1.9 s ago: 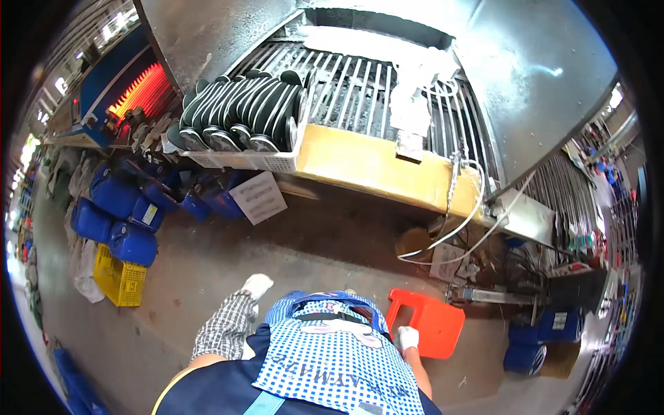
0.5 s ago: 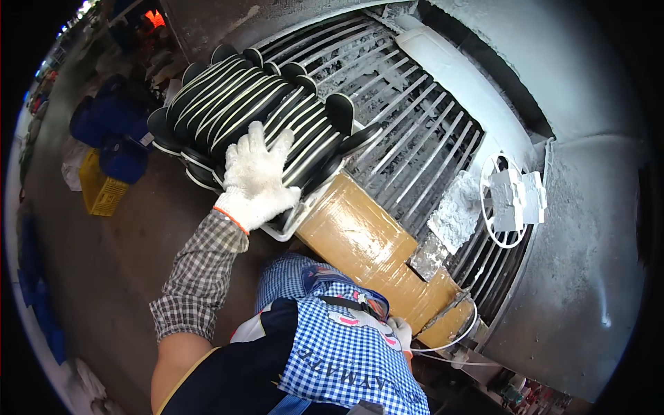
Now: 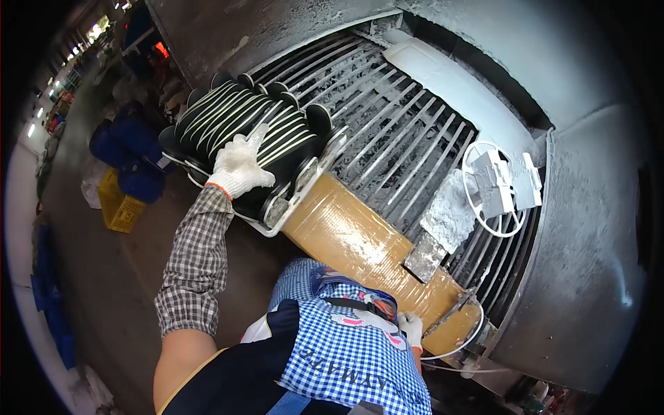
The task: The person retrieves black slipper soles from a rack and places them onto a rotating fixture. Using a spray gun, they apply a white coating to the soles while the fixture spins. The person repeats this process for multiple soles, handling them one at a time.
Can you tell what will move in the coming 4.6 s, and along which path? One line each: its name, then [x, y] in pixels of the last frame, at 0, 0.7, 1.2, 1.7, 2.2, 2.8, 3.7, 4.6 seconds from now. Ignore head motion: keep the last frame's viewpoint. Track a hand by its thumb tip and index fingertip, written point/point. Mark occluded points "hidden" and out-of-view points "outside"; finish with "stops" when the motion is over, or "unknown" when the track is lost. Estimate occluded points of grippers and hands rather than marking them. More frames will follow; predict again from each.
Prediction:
first stack of black slipper soles: [272, 140] [275, 142] [360, 138] [392, 221] [408, 249] [383, 260] [347, 224] [339, 215]
left hand: [267, 181]/[262, 127] [258, 167]/[255, 120] [324, 186]/[312, 107] [354, 246]/[364, 201] [368, 267]/[395, 243] [363, 238]/[396, 250] [328, 222]/[322, 200] [318, 249]/[322, 225]
right hand: [399, 314]/[399, 319] [400, 308]/[396, 316] [402, 307]/[396, 315] [409, 303]/[400, 311] [449, 255]/[415, 243] [395, 262]/[394, 249] [344, 241]/[361, 225] [330, 249]/[367, 238]

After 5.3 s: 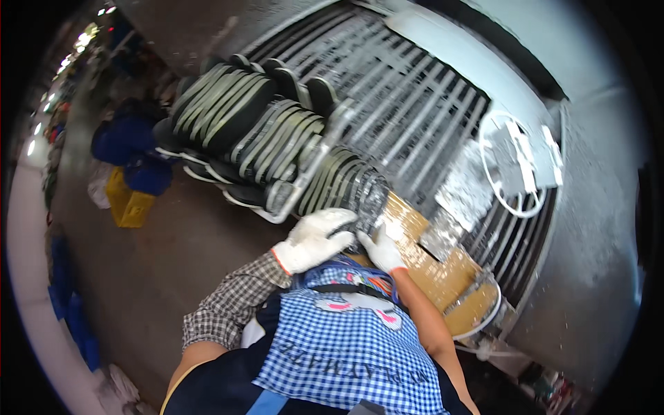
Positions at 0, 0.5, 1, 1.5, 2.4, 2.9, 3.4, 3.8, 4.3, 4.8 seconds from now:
first stack of black slipper soles: [348, 189] [340, 197] [340, 200] [340, 198] [341, 187] stops
second stack of black slipper soles: [234, 107] [234, 107] [234, 99] [238, 99] [407, 236] [403, 240] [403, 232] [396, 230] [394, 233] [390, 233]
left hand: [349, 238]/[352, 216] [234, 125]/[210, 100] [238, 127]/[221, 98] [242, 127]/[217, 101] [370, 214]/[406, 213] [386, 211]/[413, 218] [385, 224]/[404, 228] [369, 235]/[388, 208] [379, 233]/[392, 206] [370, 237]/[384, 214]
right hand: [359, 234]/[382, 226] [361, 245]/[382, 220] [359, 244]/[379, 221] [360, 240]/[380, 219] [370, 230]/[380, 215] [345, 240]/[365, 220] [390, 242]/[393, 229] [382, 252]/[407, 244] [381, 254]/[409, 241] [384, 253]/[416, 238]

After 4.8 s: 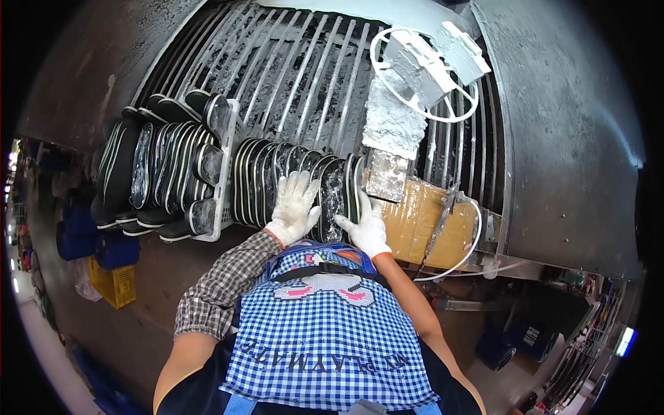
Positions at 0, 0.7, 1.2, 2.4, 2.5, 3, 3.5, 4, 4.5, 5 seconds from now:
third stack of black slipper soles: [121, 164] [121, 164] [121, 164] [125, 150] [124, 155] [124, 151] [269, 151] [277, 180] [287, 172] [281, 188]
left hand: [315, 210]/[317, 183] [266, 193]/[260, 175] [150, 169]/[134, 162] [129, 176]/[111, 170] [130, 182]/[110, 172] [119, 174]/[110, 169] [244, 209]/[225, 179] [294, 237]/[283, 212] [297, 208]/[275, 180] [175, 155]/[158, 141]
right hand: [338, 219]/[364, 190] [368, 211]/[379, 198] [371, 206]/[380, 197] [374, 210]/[383, 200] [371, 205]/[381, 195] [369, 207]/[378, 198] [370, 210]/[379, 200] [366, 211]/[376, 200] [359, 219]/[369, 199] [357, 214]/[373, 195]

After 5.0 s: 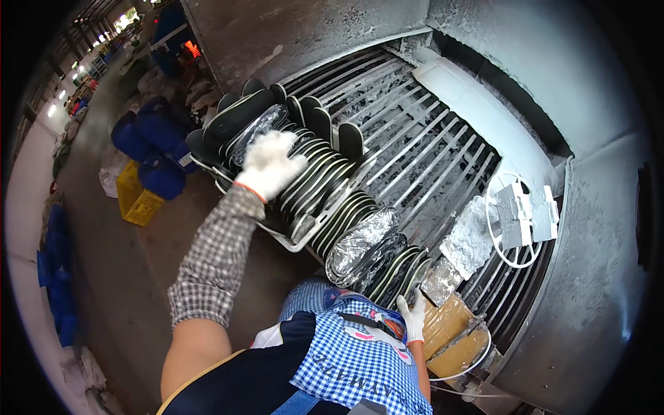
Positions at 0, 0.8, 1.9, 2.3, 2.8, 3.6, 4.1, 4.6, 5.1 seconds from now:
third stack of black slipper soles: [362, 246] [362, 246] [362, 246] [362, 246] [362, 246] [358, 233] [352, 233] [353, 226] [350, 233]
fourth stack of black slipper soles: [239, 116] [251, 114] [244, 100] [387, 179] [448, 291] [422, 281] [400, 264] stops
left hand: [302, 161]/[293, 137] [259, 143]/[262, 125] [237, 116]/[231, 110] [349, 213]/[350, 181] [413, 324]/[431, 307] [362, 247]/[366, 222] [382, 271]/[389, 241] [389, 265]/[397, 238] [419, 254]/[420, 234]
right hand: [399, 297]/[417, 289] [398, 299]/[420, 292] [394, 296]/[419, 288] [407, 292]/[432, 286] [438, 294]/[437, 283] [432, 283]/[431, 274] [392, 275]/[385, 278] [398, 297]/[412, 296] [394, 300]/[410, 293]

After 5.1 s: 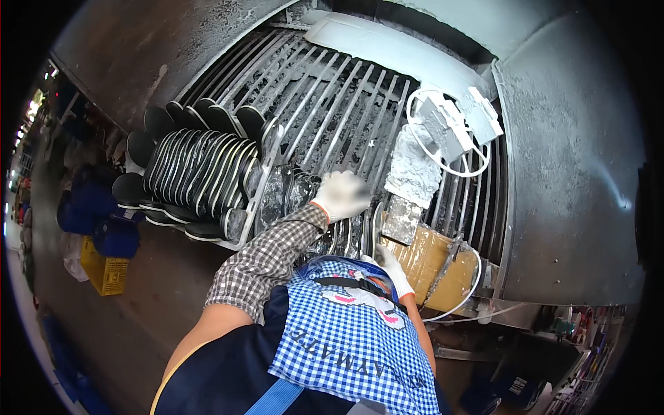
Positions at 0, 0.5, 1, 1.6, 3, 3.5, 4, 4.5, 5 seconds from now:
single black slipper sole: [271, 139] [271, 139] [261, 128] [360, 165] [486, 99] [477, 102] [473, 104] stops
left hand: [367, 205]/[360, 185] [371, 205]/[371, 175] [274, 125]/[273, 111] [320, 151]/[314, 134] [463, 83]/[464, 78] [451, 88]/[431, 69] [442, 90]/[424, 74] [426, 82]/[408, 66] [395, 159]/[394, 156]
right hand: [362, 259]/[378, 246] [360, 262]/[385, 247] [370, 253]/[376, 244] [404, 246]/[398, 245] [414, 261]/[408, 261] unknown

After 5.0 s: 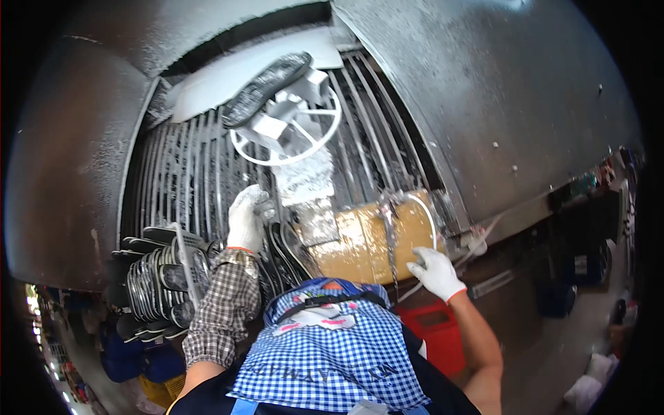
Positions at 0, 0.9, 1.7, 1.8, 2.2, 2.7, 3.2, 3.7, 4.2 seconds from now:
white rotating wheel fixture: [285, 122] [277, 121] [243, 126] [233, 127] [233, 127] [233, 127] [233, 127] [250, 126] [252, 125]
metal spray gun with hose: [387, 207] [389, 206] [317, 165] [317, 161] [304, 148] [296, 152] [298, 149] [293, 128] [324, 116]
left hand: [255, 190]/[258, 185] [274, 166]/[283, 159] [285, 160]/[293, 152] [281, 160]/[292, 153] [289, 163]/[297, 155] [287, 164]/[296, 156] [297, 180]/[294, 159] [284, 162]/[293, 154] [285, 162]/[294, 154]
right hand: [411, 265]/[416, 252] [383, 221]/[396, 189] [318, 183]/[323, 143] [290, 186]/[292, 141] [267, 178]/[267, 128] [270, 180]/[268, 127] [272, 174]/[272, 125] [293, 138]/[299, 105] [317, 124]/[328, 95]

